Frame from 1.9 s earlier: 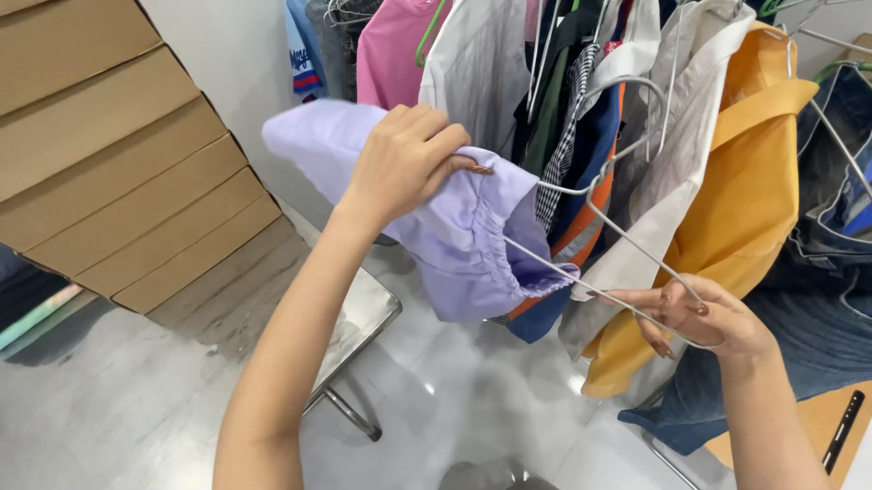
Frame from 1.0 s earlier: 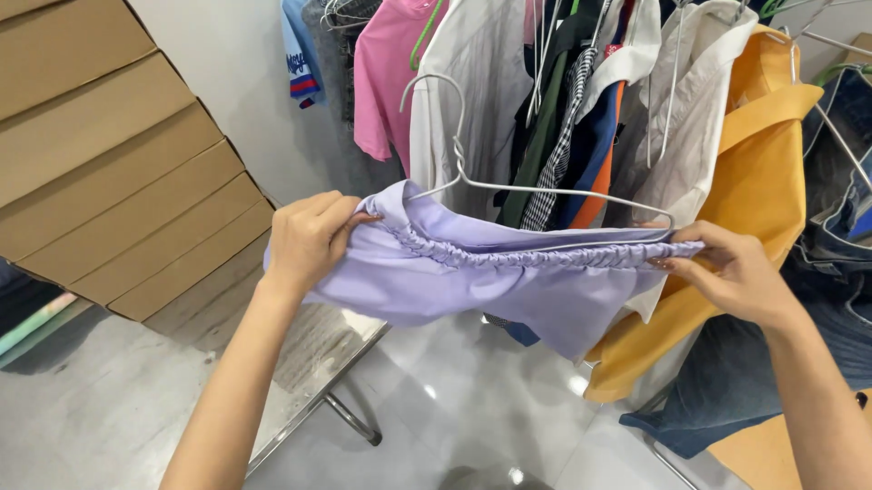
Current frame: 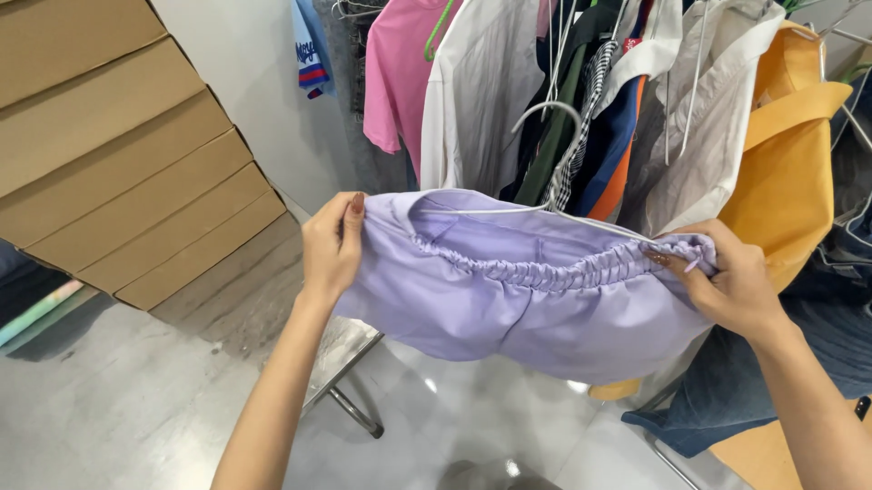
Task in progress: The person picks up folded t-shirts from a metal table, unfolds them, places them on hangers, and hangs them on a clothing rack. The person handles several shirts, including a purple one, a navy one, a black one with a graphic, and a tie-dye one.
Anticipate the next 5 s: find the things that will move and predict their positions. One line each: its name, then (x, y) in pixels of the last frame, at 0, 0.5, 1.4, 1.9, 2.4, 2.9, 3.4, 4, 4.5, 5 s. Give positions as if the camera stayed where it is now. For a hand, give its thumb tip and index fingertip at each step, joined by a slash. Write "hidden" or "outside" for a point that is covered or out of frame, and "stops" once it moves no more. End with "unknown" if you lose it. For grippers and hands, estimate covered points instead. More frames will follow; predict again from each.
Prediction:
lilac elastic-waist shorts: (525, 299) (567, 329) (494, 168) (508, 54) (510, 59) (489, 111) stops
white wire hanger: (548, 225) (565, 232) (516, 102) outside outside hidden hidden hidden hidden hidden
left hand: (357, 201)/(370, 211) (446, 186)/(444, 194) (467, 134)/(451, 112) (461, 104)/(433, 88) (461, 105)/(453, 88) (248, 246)/(260, 240) (23, 455)/(26, 438) outside (23, 367)/(29, 354) outside
right hand: (670, 256)/(665, 240) (684, 321)/(667, 293) (505, 159)/(507, 136) (503, 52)/(505, 28) (497, 57)/(538, 21) (351, 181)/(327, 156) (169, 346)/(137, 343) (63, 304)/(67, 292) (42, 249)/(82, 262) (41, 254)/(41, 246)

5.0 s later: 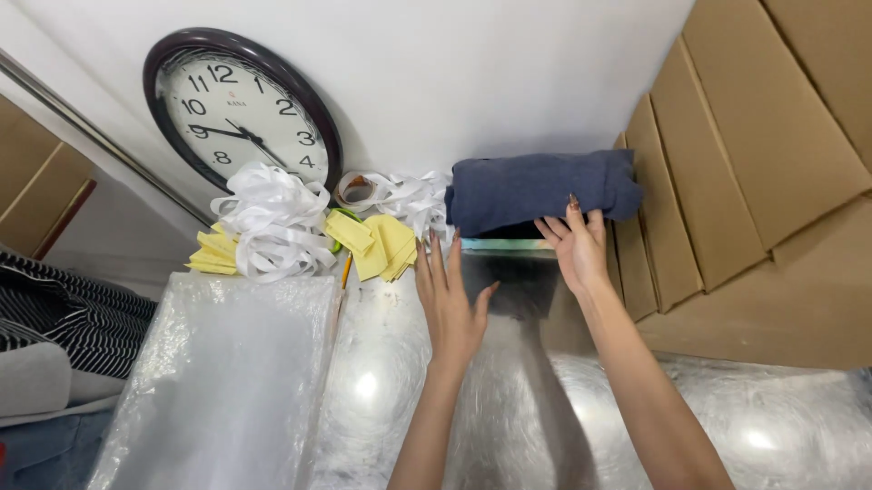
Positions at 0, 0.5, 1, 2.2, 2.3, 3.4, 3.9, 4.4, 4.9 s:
navy t-shirt with red logo: (542, 191) (612, 426) outside outside outside outside outside outside outside
left hand: (487, 286)/(456, 236) (532, 410)/(520, 371) outside outside outside outside outside outside outside
right hand: (573, 206)/(573, 193) (622, 407)/(624, 406) outside unknown

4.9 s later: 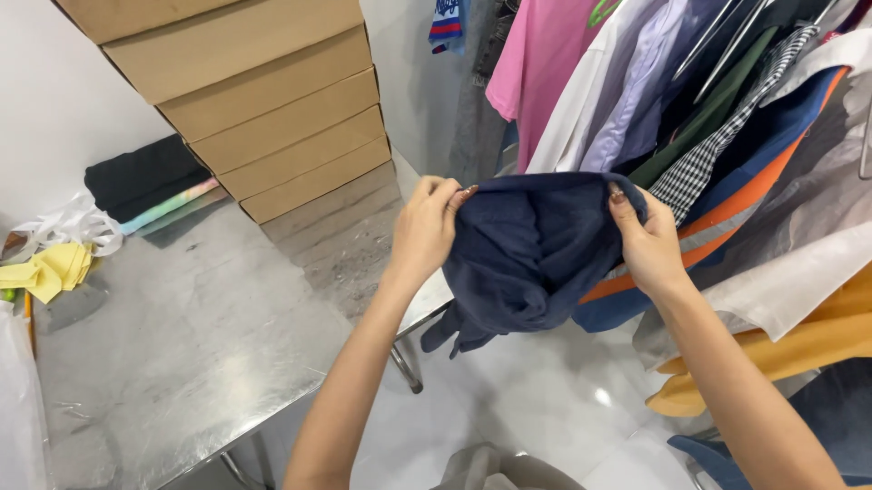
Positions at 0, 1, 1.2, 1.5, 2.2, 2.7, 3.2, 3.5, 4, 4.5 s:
navy t-shirt with red logo: (531, 252) (583, 289) (586, 288) (639, 266) (572, 200) (544, 153) (554, 181) (543, 207) (572, 209) (593, 194)
white wire hanger: hidden (714, 24) (714, 24) (714, 24) (713, 15) outside (797, 68) (719, 178) (689, 194) (733, 178)
left hand: (464, 192)/(461, 202) (501, 216)/(503, 213) (512, 187)/(520, 173) (560, 212)/(570, 195) (601, 99)/(611, 89) (584, 73)/(596, 65) (587, 65)/(591, 69) (554, 80)/(557, 83) (645, 122)/(657, 111) (619, 74)/(599, 69)
right hand: (616, 184)/(602, 200) (655, 206)/(648, 209) (640, 254)/(643, 248) (741, 178)/(729, 178) (654, 64)/(693, 48) (714, 41)/(726, 5) (837, 219)/(824, 177) (836, 301)/(808, 309) (740, 308)/(723, 269) (848, 312)/(790, 295)

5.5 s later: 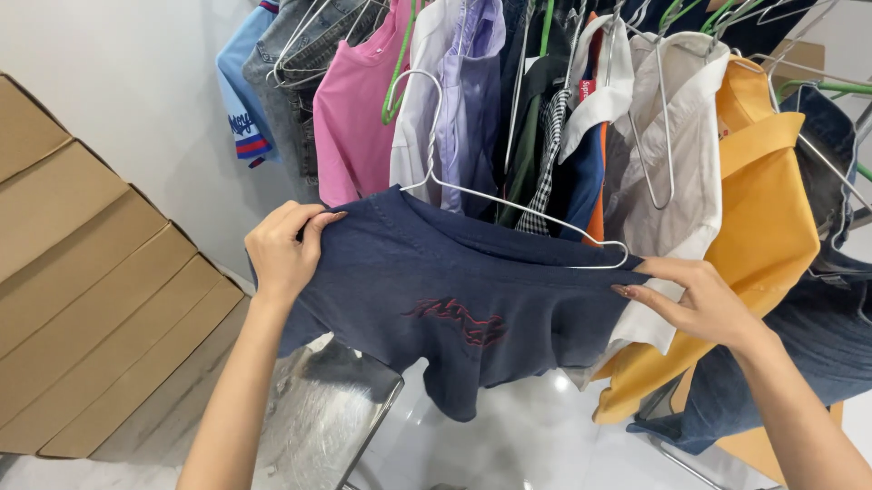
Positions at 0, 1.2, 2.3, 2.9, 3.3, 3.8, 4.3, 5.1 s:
navy t-shirt with red logo: (456, 299) (540, 324) (575, 387) (480, 279) (485, 194) (483, 217) (469, 249) (469, 249)
white wire hanger: (443, 211) (578, 243) (541, 254) (504, 129) (521, 27) (511, 35) hidden hidden
left hand: (329, 206)/(330, 217) (421, 221)/(429, 218) (497, 152)/(536, 161) (479, 160)/(438, 140) (429, 161)/(426, 147) (436, 215)/(429, 200) (385, 268)/(389, 275) outside
right hand: (626, 293)/(615, 287) (645, 265)/(636, 261) (577, 335)/(556, 313) (493, 185)/(485, 167) (505, 83)/(497, 68) (497, 92)/(490, 82) (445, 89)/(428, 71) outside

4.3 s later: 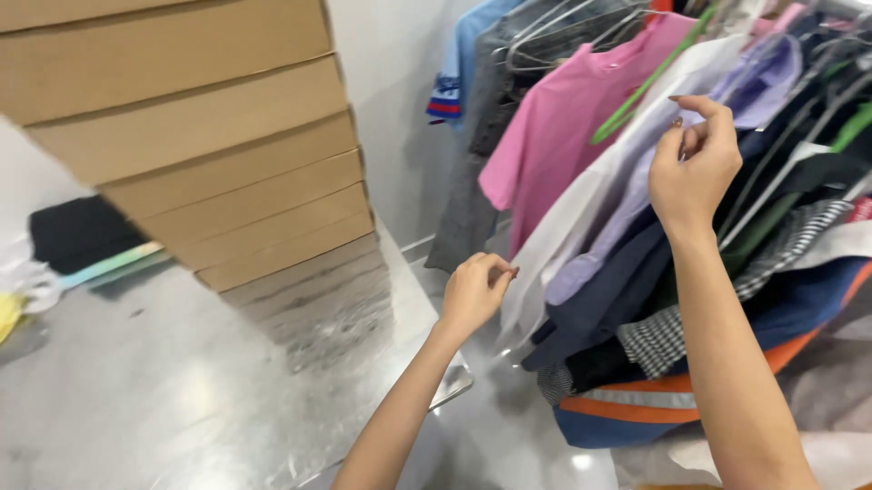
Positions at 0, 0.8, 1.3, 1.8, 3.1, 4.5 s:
black t-shirt with small graphic: (82, 229) (82, 229) (82, 229) (82, 229) (211, 372) (558, 438)
left hand: (512, 273)/(511, 280) (51, 433)/(46, 418) (67, 370)/(68, 356) (128, 330)/(126, 322) (105, 376)/(143, 369) (512, 375)/(495, 387)
right hand: (683, 131)/(677, 106) (212, 332)/(191, 331) (162, 283)/(162, 274) (155, 215)/(181, 231) (298, 365)/(296, 359) (630, 328)/(557, 301)

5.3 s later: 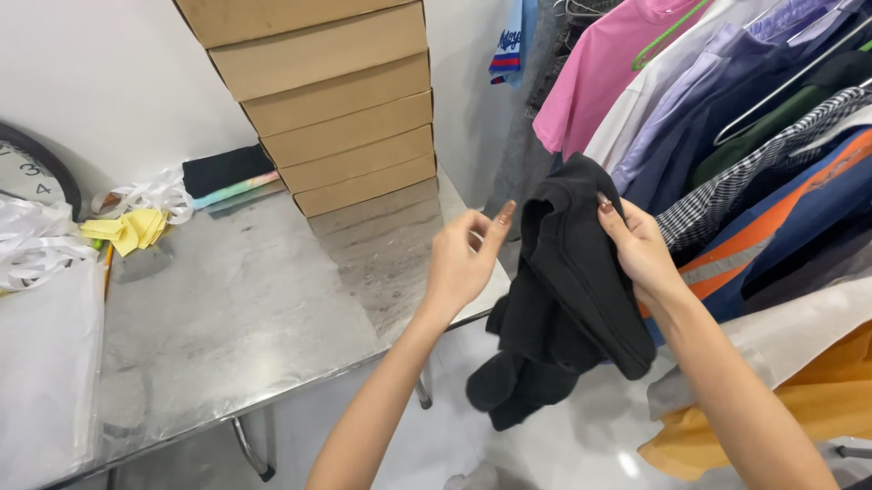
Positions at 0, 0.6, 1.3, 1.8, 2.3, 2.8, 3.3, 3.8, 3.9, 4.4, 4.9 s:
black t-shirt with small graphic: (565, 286) (564, 296) (542, 311) (565, 299) (598, 276) (601, 216) (614, 212) (598, 254) (586, 264) (559, 268) (627, 270)
gray wire hanger: (788, 84) (788, 84) (788, 84) (788, 84) (788, 84) (815, 69) (858, 19) (822, 139) (809, 183) (796, 312) (801, 286)
left hand: (511, 214)/(498, 237) (563, 210)/(576, 205) (509, 283)/(510, 267) (517, 217)/(524, 207) (570, 152)/(574, 154) (652, 110)/(661, 102) (643, 105)/(652, 96) (630, 149)/(639, 143) (619, 152)/(627, 148) (595, 149)/(593, 157) (705, 188)/(718, 166)
right hand: (598, 196)/(582, 207) (616, 229)/(566, 211) (655, 231)/(636, 245) (684, 244)/(666, 258) (741, 219)/(726, 225) (736, 117)/(795, 123) (771, 107)/(786, 65) (761, 235)/(781, 198) (773, 286)/(792, 243) outside/(811, 407) (803, 394)/(786, 333)

